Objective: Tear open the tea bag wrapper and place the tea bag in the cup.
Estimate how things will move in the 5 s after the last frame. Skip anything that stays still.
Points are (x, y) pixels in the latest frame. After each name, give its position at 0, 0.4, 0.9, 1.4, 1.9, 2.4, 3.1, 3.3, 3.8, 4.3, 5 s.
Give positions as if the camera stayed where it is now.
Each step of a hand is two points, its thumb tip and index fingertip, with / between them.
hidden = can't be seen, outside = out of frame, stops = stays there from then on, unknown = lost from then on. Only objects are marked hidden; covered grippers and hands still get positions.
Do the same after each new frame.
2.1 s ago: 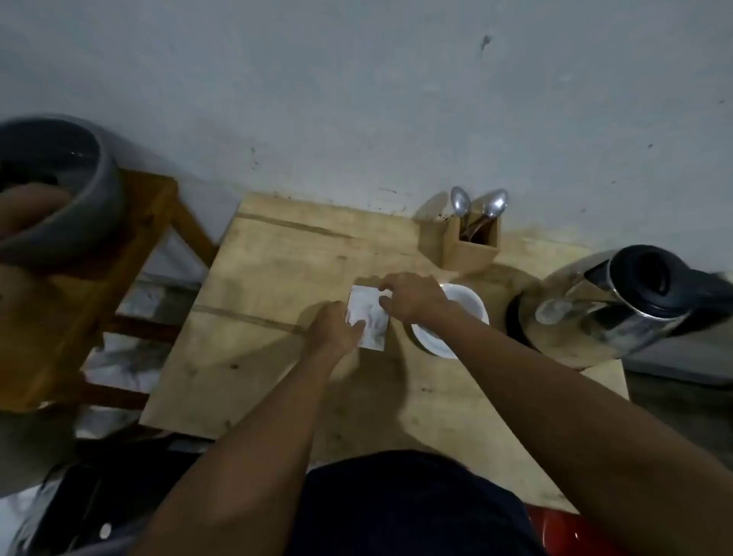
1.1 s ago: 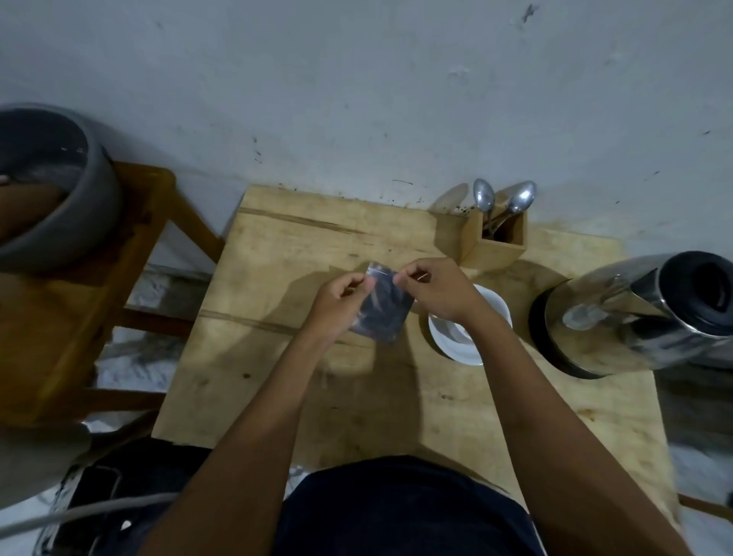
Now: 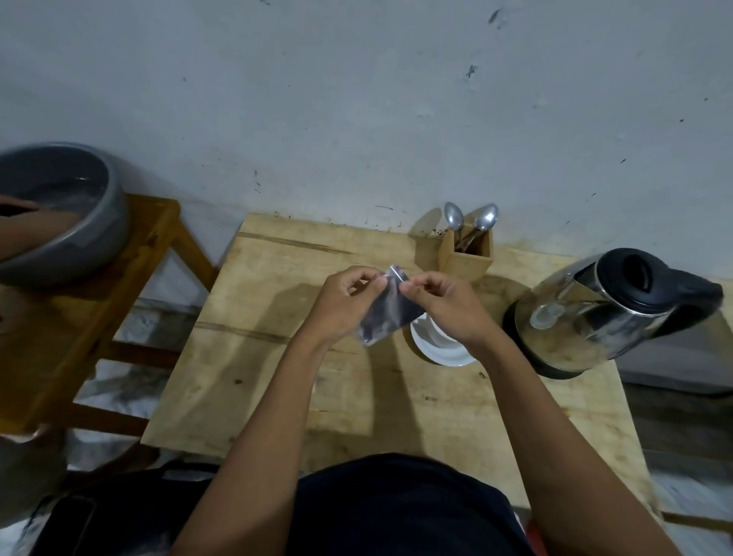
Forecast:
silver foil tea sachet: (387, 310) (393, 314) (394, 310) (391, 317) (393, 320) (389, 315) (385, 315) (380, 322) (360, 302) (359, 301) (341, 303)
narrow foil strip: hidden hidden hidden hidden hidden hidden hidden hidden hidden (392, 291) (376, 329)
left hand: (385, 277)/(391, 282) (392, 284)/(398, 288) (391, 279)/(397, 285) (397, 278)/(407, 283) (393, 277)/(405, 287) (388, 271)/(400, 276) (386, 269)/(400, 272) (387, 273)/(398, 279) (358, 265)/(366, 266) (349, 270)/(355, 266) (330, 273)/(329, 268)
right hand: (404, 286)/(399, 290) (405, 276)/(401, 274) (399, 278)/(397, 275) (400, 279)/(402, 275) (396, 280)/(403, 282) (396, 275)/(401, 275) (408, 280)/(411, 290) (405, 288)/(409, 288) (393, 290)/(395, 295) (413, 306)/(411, 306) (391, 320)/(384, 314)

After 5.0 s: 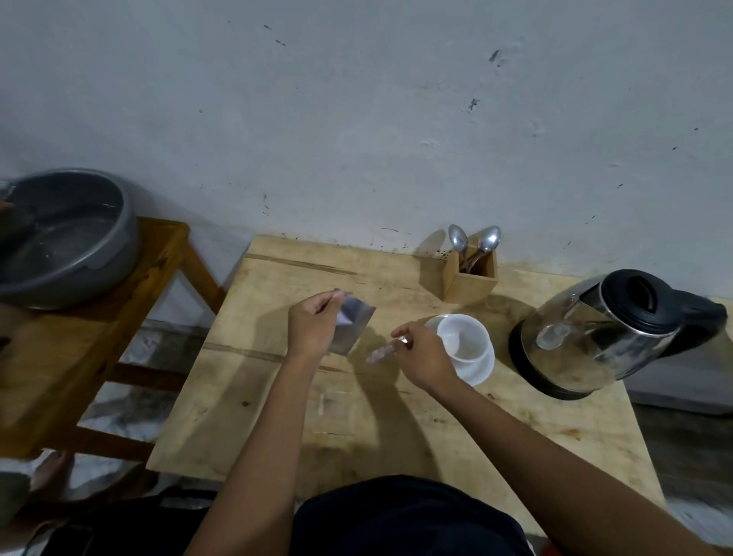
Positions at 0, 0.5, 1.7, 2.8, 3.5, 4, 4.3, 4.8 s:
silver foil tea sachet: (350, 323) (349, 330) (498, 343) (470, 324) (474, 323) stops
left hand: (339, 294)/(339, 289) (339, 304)/(340, 301) (430, 337)/(425, 325) (429, 336)/(432, 337) (432, 336)/(436, 327) (446, 317)/(447, 318) stops
right hand: (399, 340)/(393, 334) (378, 353)/(379, 340) (498, 364)/(492, 367) (488, 333)/(491, 340) (493, 331)/(493, 335) (491, 327)/(493, 326) stops

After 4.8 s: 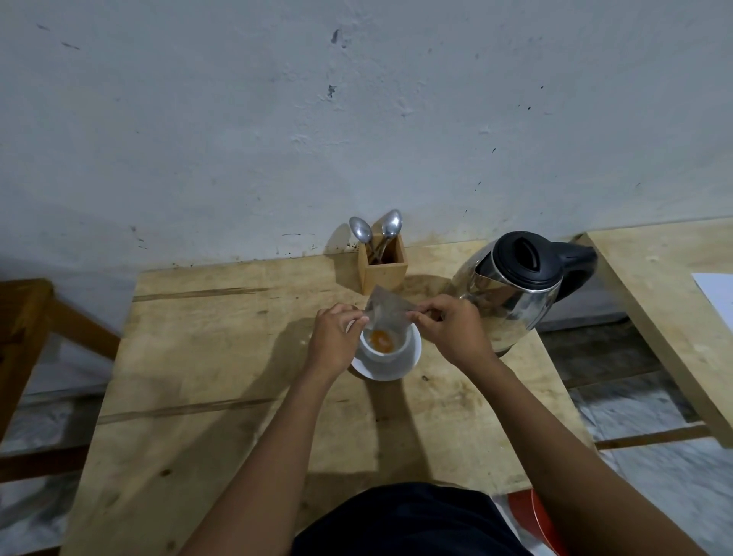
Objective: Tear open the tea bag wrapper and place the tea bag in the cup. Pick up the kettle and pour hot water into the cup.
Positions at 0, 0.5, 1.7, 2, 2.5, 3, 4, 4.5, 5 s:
silver foil tea sachet: (388, 312) (388, 312) (384, 316) (385, 317) (387, 317) (401, 296) (316, 360) (323, 361) (322, 361)
left hand: (363, 317)/(365, 318) (365, 319)/(369, 321) (361, 321)/(362, 321) (363, 321)/(365, 322) (364, 321)/(366, 322) (381, 307)/(383, 313) (297, 342)/(303, 354) (335, 373)/(322, 350) (338, 374)/(317, 350)
right hand: (409, 315)/(408, 313) (411, 313)/(409, 306) (408, 307)/(408, 310) (407, 310)/(410, 313) (408, 313)/(407, 316) (425, 314)/(417, 312) (373, 351)/(390, 323) (366, 353)/(388, 316) (369, 352)/(390, 314)

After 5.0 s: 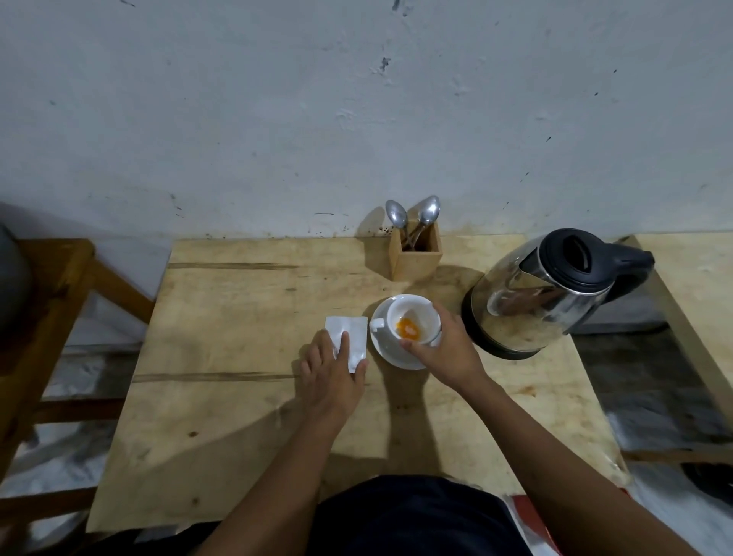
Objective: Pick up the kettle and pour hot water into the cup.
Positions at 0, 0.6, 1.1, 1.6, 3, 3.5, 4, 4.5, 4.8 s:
steel electric kettle with black lid: (544, 291) (544, 291) (544, 291) (552, 294) (547, 288) (546, 284) (554, 277) (565, 275) (568, 273)
left hand: (363, 358)/(343, 332) (382, 320)/(377, 315) (387, 316)/(385, 317) (387, 319)/(388, 326) stops
right hand: (397, 339)/(421, 303) (442, 310)/(449, 282) (596, 262)/(609, 240) (605, 268)/(608, 262) (571, 255)/(597, 244) (505, 255)/(565, 227) (505, 253)/(563, 218) (508, 254)/(565, 216) (511, 252)/(564, 215)

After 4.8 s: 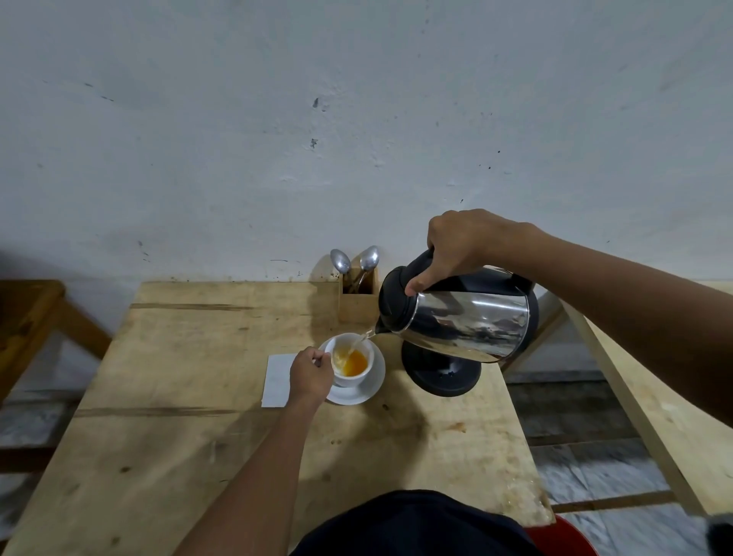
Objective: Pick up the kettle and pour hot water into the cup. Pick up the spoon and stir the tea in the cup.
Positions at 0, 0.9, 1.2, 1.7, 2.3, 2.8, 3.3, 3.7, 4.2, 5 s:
steel electric kettle with black lid: (460, 310) (471, 308) (473, 311) (478, 310) (473, 309) (459, 313) (456, 324) (462, 330) (466, 324) (466, 324)
right hand: (404, 290)/(450, 260) (415, 289)/(462, 256) (417, 290)/(464, 257) (420, 288)/(467, 256) (434, 275)/(489, 253) (476, 280)/(522, 283) (487, 297)/(524, 308) (506, 299)/(528, 319) (506, 271)/(501, 282) (355, 276)/(364, 280)

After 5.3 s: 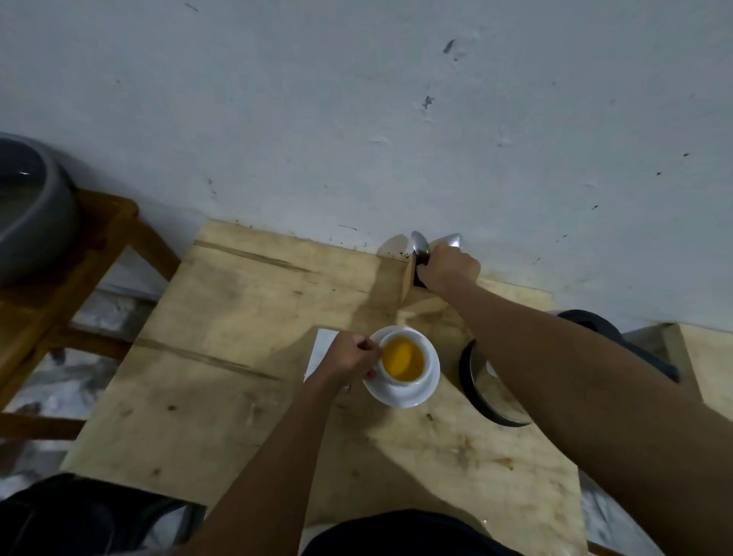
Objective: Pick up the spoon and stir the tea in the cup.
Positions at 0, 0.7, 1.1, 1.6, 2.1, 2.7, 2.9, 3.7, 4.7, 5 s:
metal spoon: (421, 257) (494, 282) (482, 342) (465, 348) (443, 387) (430, 361) (429, 370) (429, 354) (419, 359) (435, 366)
right hand: (428, 261)/(437, 269) (476, 263)/(476, 270) (484, 332)/(472, 353) (466, 351)/(448, 347) (447, 393)/(442, 383) (443, 356)/(441, 365) (440, 356)/(449, 370) (440, 344)/(449, 354) (428, 348)/(439, 361) (453, 358)/(457, 376)

